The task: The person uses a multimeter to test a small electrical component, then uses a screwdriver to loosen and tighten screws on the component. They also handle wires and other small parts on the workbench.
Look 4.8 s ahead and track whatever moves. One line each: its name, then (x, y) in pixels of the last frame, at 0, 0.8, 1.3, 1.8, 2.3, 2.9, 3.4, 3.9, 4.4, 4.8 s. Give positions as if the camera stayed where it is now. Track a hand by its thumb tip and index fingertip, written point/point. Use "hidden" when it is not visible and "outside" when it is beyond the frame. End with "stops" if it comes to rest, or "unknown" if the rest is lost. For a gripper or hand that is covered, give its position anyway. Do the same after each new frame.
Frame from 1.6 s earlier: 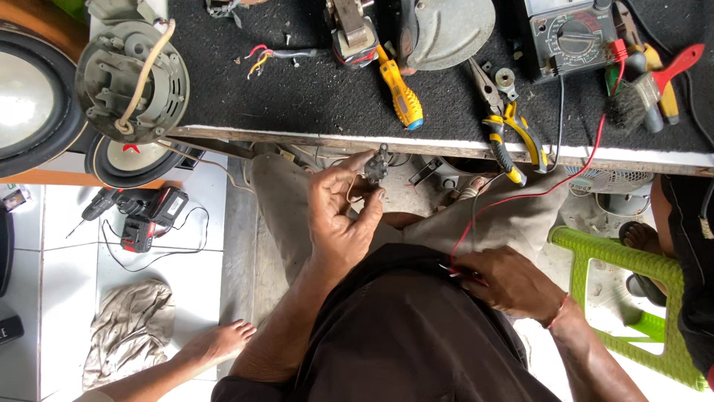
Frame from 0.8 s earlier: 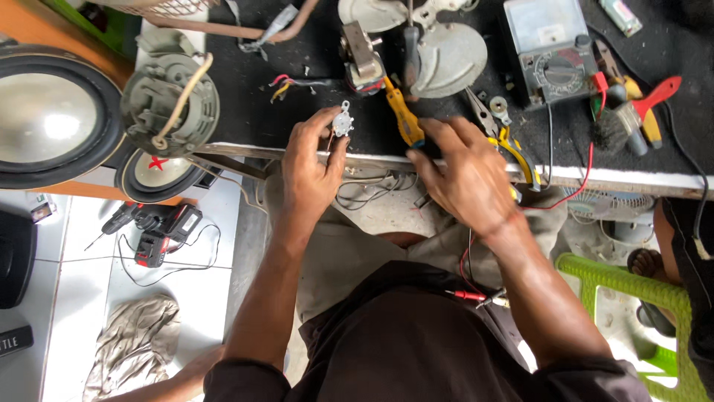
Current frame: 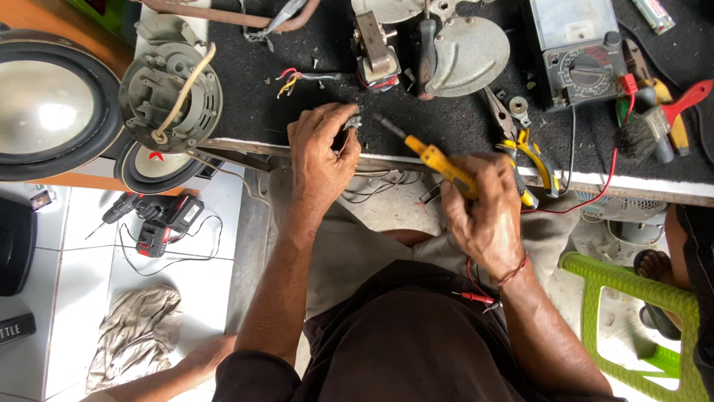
yellow-handled screwdriver: (435, 160) (421, 159) (421, 157) (422, 157) (415, 151) (416, 141) stops
right hand: (451, 181)/(457, 157) (432, 181)/(438, 162) (432, 180)/(437, 161) (441, 173)/(438, 160) (435, 166)/(430, 149) (461, 160)/(451, 140) (464, 167)/(453, 162) (457, 165)/(452, 160) (443, 172)/(444, 153) (446, 170)/(452, 147)

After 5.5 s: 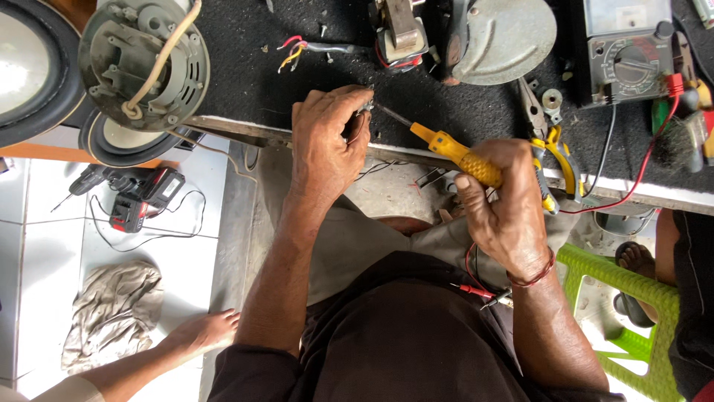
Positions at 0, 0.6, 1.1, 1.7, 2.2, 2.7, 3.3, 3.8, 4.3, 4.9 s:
right hand: (467, 174)/(477, 146) (468, 167)/(470, 152) (471, 166)/(486, 138) (473, 166)/(476, 153) (469, 168)/(488, 143) (484, 167)/(496, 123) (485, 159)/(498, 128) (475, 165)/(504, 127) (463, 166)/(510, 116) (494, 157)/(499, 119)

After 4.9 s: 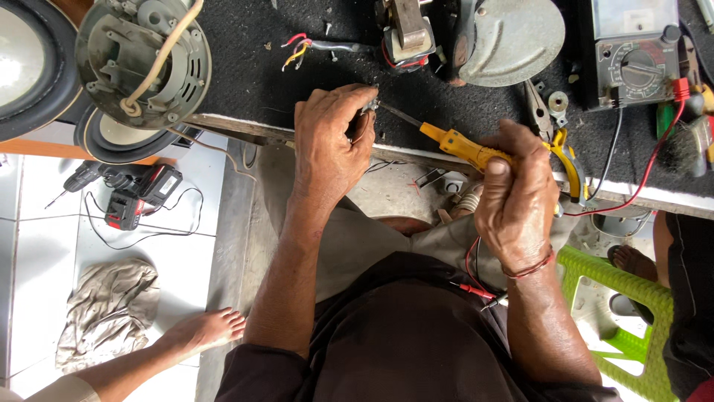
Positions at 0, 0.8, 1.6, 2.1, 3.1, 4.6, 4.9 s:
yellow-handled screwdriver: (455, 143) (466, 137) (443, 157) (431, 159) (438, 148) (430, 161) (431, 159)
left hand: (371, 113)/(377, 92) (371, 112)/(376, 91) (357, 123)/(375, 94) (351, 120)/(373, 89) (354, 121)/(374, 91) stops
right hand: (503, 160)/(507, 122) (496, 158)/(509, 137) (470, 181)/(486, 163) (449, 182)/(469, 161) (474, 156)/(473, 145) (455, 188)/(449, 157) (457, 189)/(456, 154)

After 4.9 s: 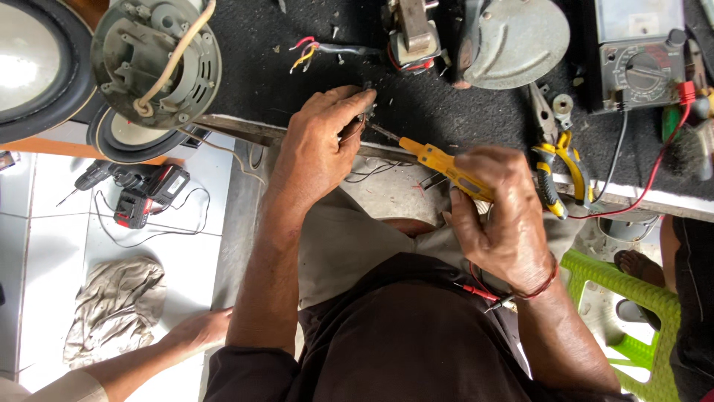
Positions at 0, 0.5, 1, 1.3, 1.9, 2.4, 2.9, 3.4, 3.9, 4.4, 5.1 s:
yellow-handled screwdriver: (435, 159) (436, 156) (437, 154) (436, 156) (435, 154) (433, 156) (435, 156) (432, 158) (432, 155) (433, 160) (473, 114)
left hand: (362, 120)/(376, 88) (357, 120)/(372, 91) (357, 120)/(372, 91) (357, 120)/(372, 91) (358, 118)/(373, 90) (358, 118)/(371, 91) (359, 120)/(372, 91) (361, 120)/(376, 88) (362, 120)/(375, 88) (360, 122)/(374, 90) (358, 118)/(364, 75)
right hand: (461, 189)/(460, 154) (474, 175)/(468, 147) (446, 188)/(480, 133) (449, 190)/(482, 128) (444, 191)/(481, 130) (469, 181)/(469, 147) (469, 175)/(484, 126) (452, 177)/(470, 129) (466, 176)/(487, 127) (467, 176)/(480, 132) (493, 139)/(499, 104)

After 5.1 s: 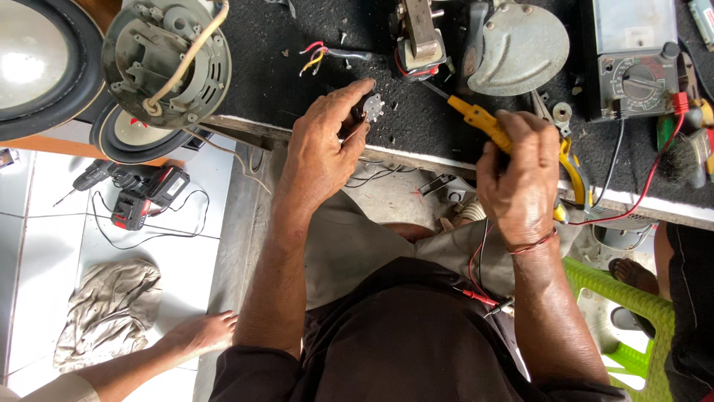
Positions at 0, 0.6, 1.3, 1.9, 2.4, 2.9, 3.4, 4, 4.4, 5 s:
small rotary switch body with mounting tabs: (370, 109) (381, 120) (375, 127) (365, 118) (347, 105) (340, 114) (337, 123) (351, 112) stops
round switch cover with thin wire: (374, 107) (383, 120) (379, 128) (389, 113) (399, 115) (399, 113) (398, 114) (389, 121) (388, 113) (389, 109)
left hand: (364, 121)/(372, 79) (374, 139)/(376, 97) (369, 148)/(364, 112) (369, 136)/(364, 101) (370, 144)/(343, 91) (336, 134)/(335, 104) (332, 136)/(330, 110) (349, 126)/(346, 99) (355, 122)/(350, 93) (351, 122)/(350, 93)
right hand: (496, 143)/(502, 109) (397, 136)/(395, 102) (377, 144)/(377, 107) (389, 127)/(394, 93) (397, 130)/(404, 97) (399, 127)/(407, 96) (398, 130)/(406, 97) (387, 124)/(391, 108) (398, 111)/(390, 100) (401, 108)/(393, 94)

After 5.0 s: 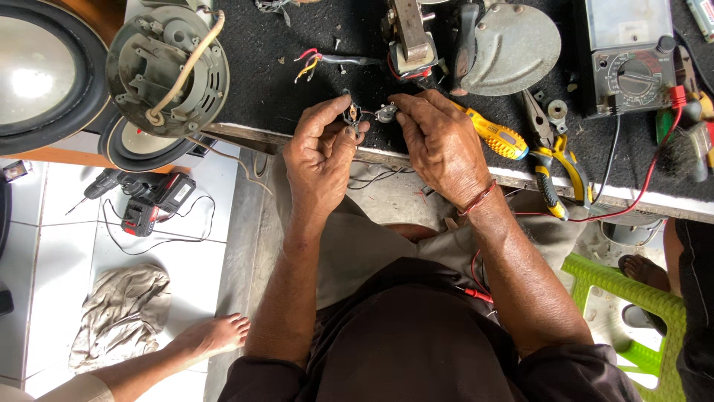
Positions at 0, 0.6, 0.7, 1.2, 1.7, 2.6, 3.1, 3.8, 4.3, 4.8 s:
small rotary switch body with mounting tabs: (353, 113) (353, 113) (353, 113) (351, 114) (351, 113) (346, 129) (355, 136) (371, 148) (383, 160) (384, 161)
round switch cover with thin wire: (386, 113) (387, 110) (386, 110) (386, 110) (384, 116) (377, 124) (381, 126) (386, 127) stops
left hand: (350, 127)/(347, 98) (349, 128)/(348, 99) (349, 127)/(348, 99) (349, 127)/(341, 94) (351, 129)/(344, 99) (348, 144)/(333, 116) (356, 151)/(344, 122) (367, 163)/(356, 131) (376, 168)/(370, 138) (379, 172)/(372, 139)
right hand: (398, 111)/(390, 98) (402, 109)/(391, 96) (401, 108)/(390, 95) (401, 111)/(392, 98) (396, 116)/(386, 103) (391, 128)/(387, 116) (401, 133)/(392, 118) (396, 183)/(385, 158) (400, 181)/(391, 156) (399, 175)/(393, 155)

